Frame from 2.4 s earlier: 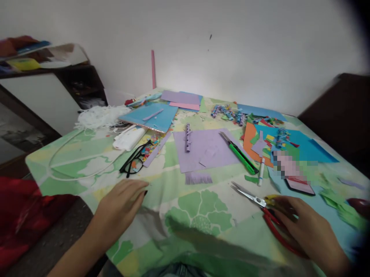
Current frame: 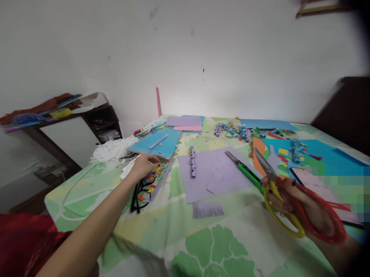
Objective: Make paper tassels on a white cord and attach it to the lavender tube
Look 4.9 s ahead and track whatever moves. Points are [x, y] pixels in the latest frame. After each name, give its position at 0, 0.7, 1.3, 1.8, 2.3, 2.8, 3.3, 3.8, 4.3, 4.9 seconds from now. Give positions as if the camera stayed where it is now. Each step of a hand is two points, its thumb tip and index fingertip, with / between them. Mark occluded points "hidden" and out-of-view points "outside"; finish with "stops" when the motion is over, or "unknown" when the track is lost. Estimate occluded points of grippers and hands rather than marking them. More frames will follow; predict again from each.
red and yellow scissors: [286, 199] [282, 201] [278, 203] [270, 201] [268, 201] [268, 204] [271, 215] [271, 220] [262, 225] [263, 231]
small blue paper piece: hidden hidden hidden hidden hidden [158, 156] [209, 172] [215, 178] [216, 176] [216, 181]
left hand: [159, 164]/[159, 164] [162, 167]/[164, 167] stops

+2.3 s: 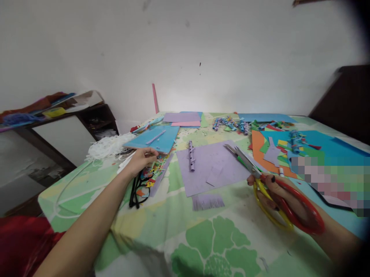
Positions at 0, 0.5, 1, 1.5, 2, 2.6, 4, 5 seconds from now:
red and yellow scissors: [269, 190] [271, 193] [276, 203] [275, 207] [264, 211] [264, 218] [261, 217] [265, 211]
small blue paper piece: hidden [155, 150] [209, 163] [215, 169] [216, 167] [216, 171] [217, 174] hidden
right hand: [264, 177]/[251, 184] [262, 177]/[253, 189] [263, 201]/[255, 202] [261, 209]/[255, 208] [248, 223]/[253, 213] [246, 227]/[261, 217] [241, 224]/[257, 219] [254, 225]/[254, 212]

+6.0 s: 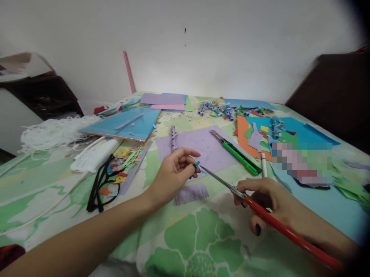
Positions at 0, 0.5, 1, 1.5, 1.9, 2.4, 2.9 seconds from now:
red and yellow scissors: [254, 206] [254, 208] [253, 208] [252, 210] [247, 207] [246, 207] [248, 210]
left hand: [198, 166]/[200, 157] [199, 170]/[201, 158] [199, 171]/[202, 159] stops
right hand: [247, 224]/[242, 210] [244, 223]/[240, 211] [241, 225]/[241, 211] [237, 226]/[241, 213] [231, 219]/[235, 209] [232, 221]/[238, 210] [229, 222]/[245, 213]

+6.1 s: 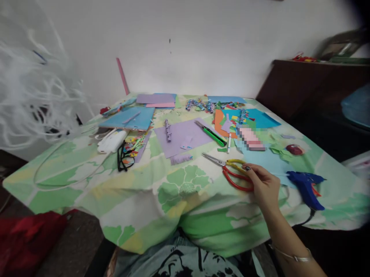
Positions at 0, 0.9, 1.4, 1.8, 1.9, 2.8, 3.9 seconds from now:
red and yellow scissors: [232, 169] [228, 181] stops
bundle of white cord: hidden [51, 105] hidden hidden hidden hidden outside
right hand: [247, 168]/[245, 169] [153, 157]/[158, 155] [138, 145]/[132, 138] [96, 149]/[87, 152] [107, 149]/[99, 153] [118, 145]/[107, 149] [188, 140]/[189, 143]

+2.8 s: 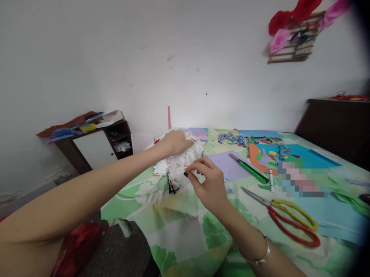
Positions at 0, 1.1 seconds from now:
bundle of white cord: [183, 160] [157, 159]
left hand: [193, 141]/[182, 148] [162, 143]/[155, 141]
right hand: [191, 172]/[186, 174] [239, 173]/[241, 177]

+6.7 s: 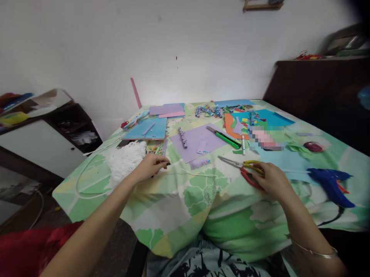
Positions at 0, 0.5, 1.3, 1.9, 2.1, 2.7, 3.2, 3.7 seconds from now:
red and yellow scissors: [247, 169] [254, 173] [192, 206] [188, 203] [188, 203] [246, 170] [252, 167] [260, 162]
short length of white cord: hidden hidden hidden [198, 172] [198, 172] [198, 172] [200, 172] [215, 165]
left hand: [167, 163]/[170, 165] [169, 165]/[171, 169] [173, 166]/[174, 169] [174, 170]/[175, 172] [174, 169]/[174, 173] [159, 158]/[157, 147] [180, 169]/[181, 170] [211, 147]/[216, 149]
right hand: [253, 172]/[253, 166] [250, 173]/[255, 165] [189, 185]/[181, 197] [183, 185]/[180, 194] [183, 186]/[180, 195] [239, 169]/[242, 164] [254, 168]/[254, 163] [221, 167]/[214, 161]

